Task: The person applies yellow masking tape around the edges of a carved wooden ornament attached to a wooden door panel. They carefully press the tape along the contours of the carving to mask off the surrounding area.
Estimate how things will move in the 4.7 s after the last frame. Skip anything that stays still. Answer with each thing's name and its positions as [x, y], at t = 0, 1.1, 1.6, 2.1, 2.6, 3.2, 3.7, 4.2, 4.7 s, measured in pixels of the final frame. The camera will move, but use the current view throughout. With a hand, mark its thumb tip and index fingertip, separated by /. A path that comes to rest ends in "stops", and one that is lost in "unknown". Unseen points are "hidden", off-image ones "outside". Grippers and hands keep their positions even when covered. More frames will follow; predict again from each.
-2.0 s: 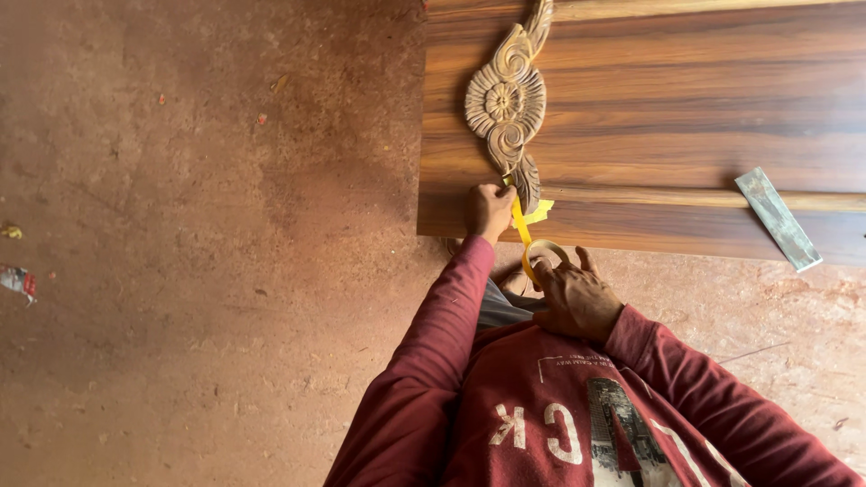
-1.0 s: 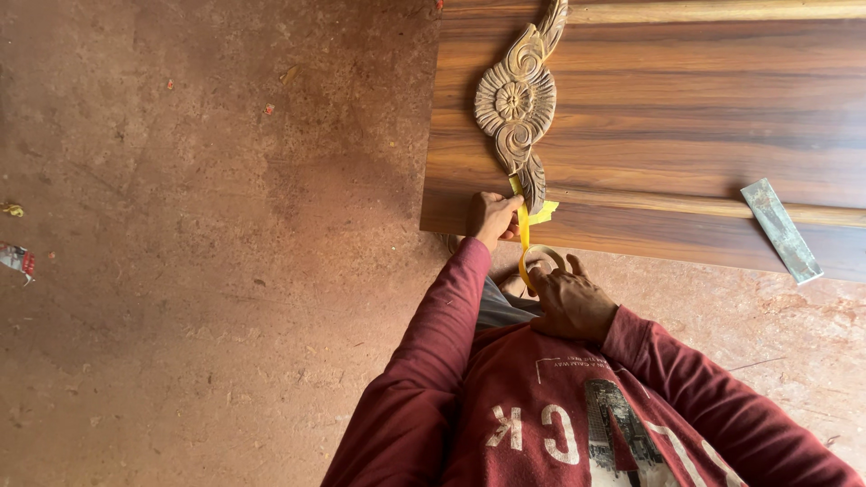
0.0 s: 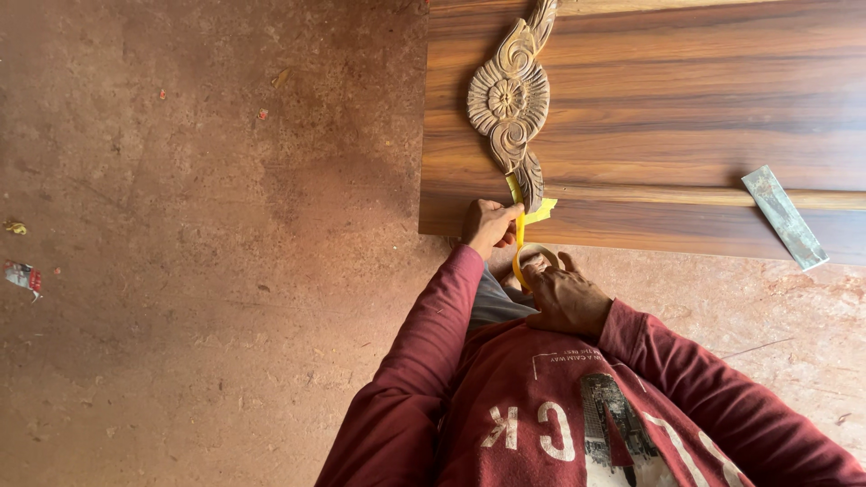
yellow masking tape roll: [536, 266] [543, 266] [544, 267] [546, 273] [535, 264] [570, 184] [551, 212] [531, 241] [559, 245]
flat metal scraper blade: [785, 218] [785, 218] [785, 218] [785, 218] [785, 218] outside outside [578, 148] [583, 163]
left hand: [522, 204]/[509, 215] [525, 210]/[518, 229] [528, 217]/[518, 229] [518, 197]/[499, 200] [530, 232]/[509, 250] [605, 182]/[612, 190] [693, 181]/[692, 194] [633, 181]/[640, 193] [557, 223]/[563, 232]
right hand: [530, 320]/[526, 272] [530, 317]/[538, 284] [531, 318]/[536, 285] [539, 320]/[540, 291] [538, 297]/[531, 273] outside [792, 125]/[791, 101] [554, 155]/[552, 143] [583, 171]/[565, 167]

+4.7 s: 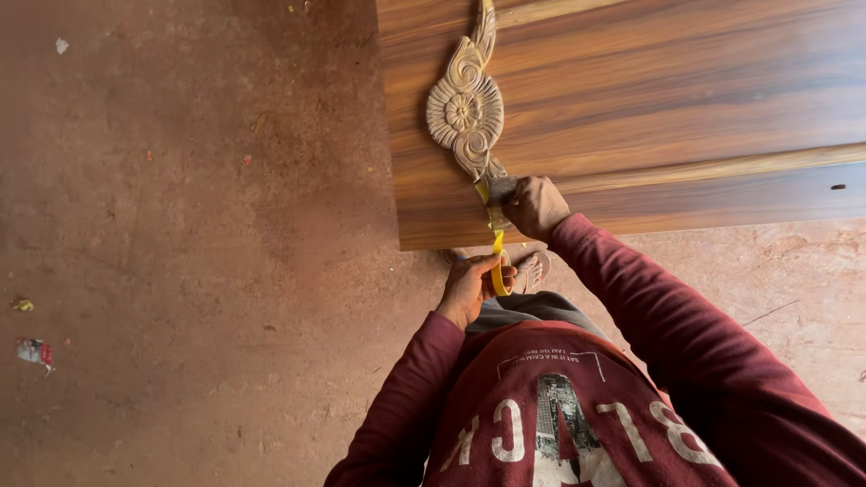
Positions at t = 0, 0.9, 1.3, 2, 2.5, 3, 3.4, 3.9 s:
yellow masking tape roll: [502, 275] [442, 256] [450, 243] [423, 212] [422, 200] [417, 195] stops
flat metal scraper blade: [502, 198] [593, 179] [595, 161] stops
left hand: [495, 255]/[504, 262] [447, 252]/[445, 245] [453, 247]/[454, 240] [444, 190]/[445, 197] [443, 175]/[443, 181] stops
right hand: [509, 203]/[493, 202] [577, 180]/[596, 162] [488, 221]/[483, 205] [449, 177]/[465, 164] [441, 203]/[455, 186] [432, 194]/[444, 161] stops

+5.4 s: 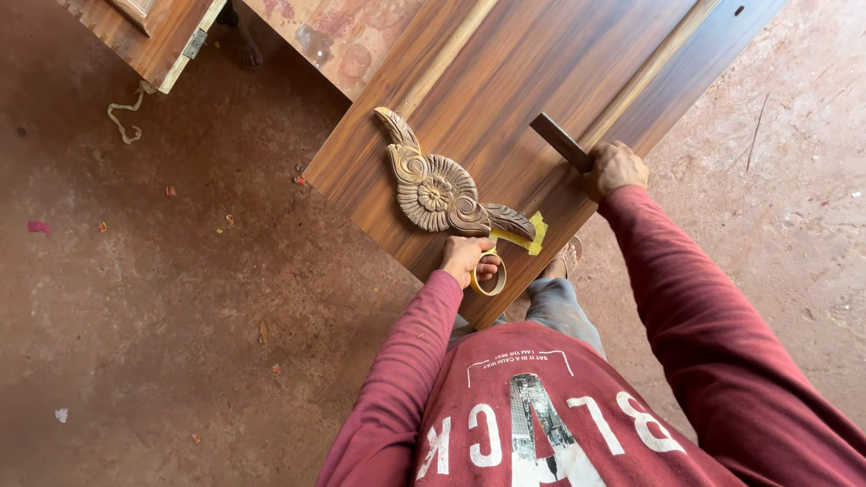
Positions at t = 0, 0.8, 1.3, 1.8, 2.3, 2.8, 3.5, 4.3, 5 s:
yellow masking tape roll: [489, 273] [497, 273] [463, 258] [512, 271] [547, 290] [580, 282] [590, 278] [586, 274] [581, 278]
flat metal scraper blade: [566, 145] [514, 222] [541, 196] [564, 193] stops
left hand: [493, 241]/[494, 247] [493, 246]/[499, 251] [453, 233]/[460, 233] [490, 271]/[499, 256] [482, 270]/[479, 272] [496, 269]/[492, 275] [502, 272]/[498, 276] [485, 267]/[484, 283] [504, 269]/[493, 285]
right hand: [594, 173]/[598, 154] [504, 243]/[513, 239] [523, 224]/[526, 217] [509, 287]/[522, 272] [554, 305]/[560, 290] [596, 298]/[577, 279] [609, 293]/[587, 276] [607, 290]/[578, 271] [611, 302]/[571, 278]

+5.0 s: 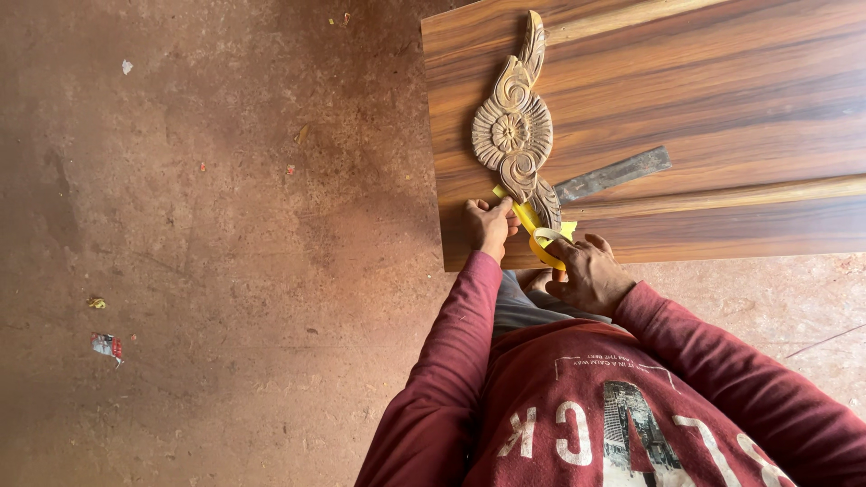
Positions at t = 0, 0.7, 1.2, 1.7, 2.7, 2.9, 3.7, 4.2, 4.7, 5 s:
yellow masking tape roll: [551, 249] [547, 247] [546, 247] [545, 248] [546, 255] [546, 253] [550, 251] [544, 259] [669, 183] [591, 236]
flat metal scraper blade: [613, 174] [613, 174] [613, 174] [613, 174] [613, 174] [613, 174] [564, 140] [499, 200] [522, 178] [582, 167]
left hand: [507, 195]/[487, 201] [508, 198]/[484, 202] [479, 179]/[470, 186] [510, 202]/[487, 207] [520, 211]/[492, 220] [524, 218]/[498, 218] [562, 171]/[556, 178] [517, 214]/[508, 216] [543, 206]/[543, 205] [558, 192]/[553, 209]
right hand: [553, 285]/[544, 243] [546, 287]/[540, 245] [546, 285]/[537, 243] [545, 287]/[538, 245] [542, 288]/[536, 247] [542, 287]/[535, 248] [550, 282]/[536, 244] [538, 293]/[533, 258] [676, 217]/[663, 210] [605, 267]/[595, 264]

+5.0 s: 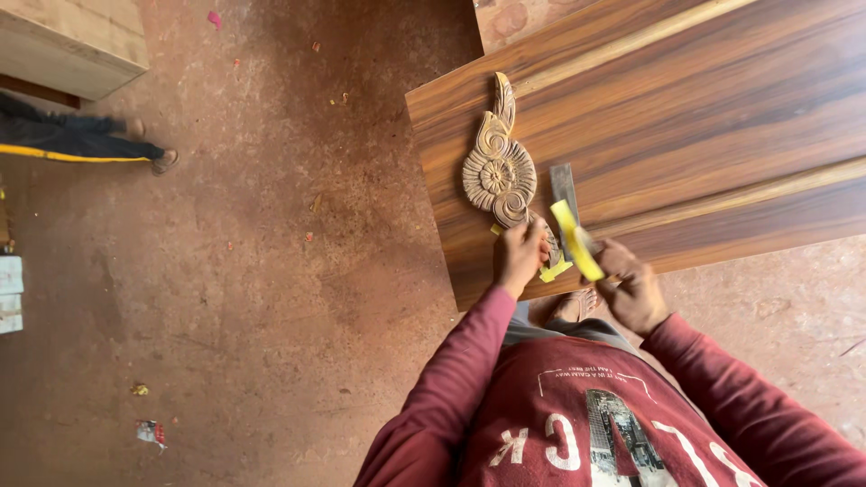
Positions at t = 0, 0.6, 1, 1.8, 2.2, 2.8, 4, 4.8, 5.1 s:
yellow masking tape roll: [582, 252] [489, 254] [477, 236] [473, 229] [480, 235] [476, 236] [464, 253] [425, 222] [395, 200]
left hand: [545, 219]/[545, 235] [474, 218]/[475, 218] [476, 208]/[473, 208] [475, 203]/[468, 208] [474, 202]/[456, 205] [488, 213]/[468, 205] [484, 225]/[463, 223] [416, 236]/[432, 206] [389, 207]/[401, 204]
right hand: [601, 278]/[590, 276] [492, 277]/[490, 277] [473, 256]/[471, 256] [471, 250]/[469, 238] [476, 257]/[475, 246] [473, 256]/[473, 252] [462, 285]/[453, 272] [447, 228]/[448, 229] [451, 201]/[453, 203]

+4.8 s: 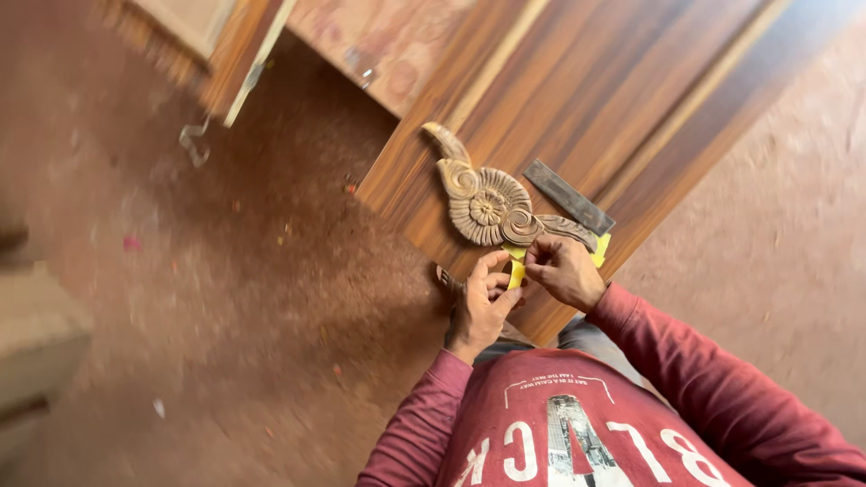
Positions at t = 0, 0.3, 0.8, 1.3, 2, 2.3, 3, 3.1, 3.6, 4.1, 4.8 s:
yellow masking tape roll: [513, 275] [461, 280] [441, 274] [448, 271] [447, 266] stops
left hand: [518, 291]/[505, 257] [462, 289]/[466, 279] [443, 276]/[452, 259] [477, 252]/[472, 263] [475, 248]/[471, 256] [475, 247]/[472, 257] [475, 245]/[471, 255] stops
right hand: [530, 266]/[531, 265] [513, 241]/[515, 242] [463, 270]/[468, 270] [491, 243]/[498, 249] [492, 243]/[501, 243] [496, 238]/[498, 246] [495, 236]/[505, 242] [498, 234]/[516, 239] [493, 266]/[499, 233] [486, 277]/[493, 231] [490, 269]/[490, 229]

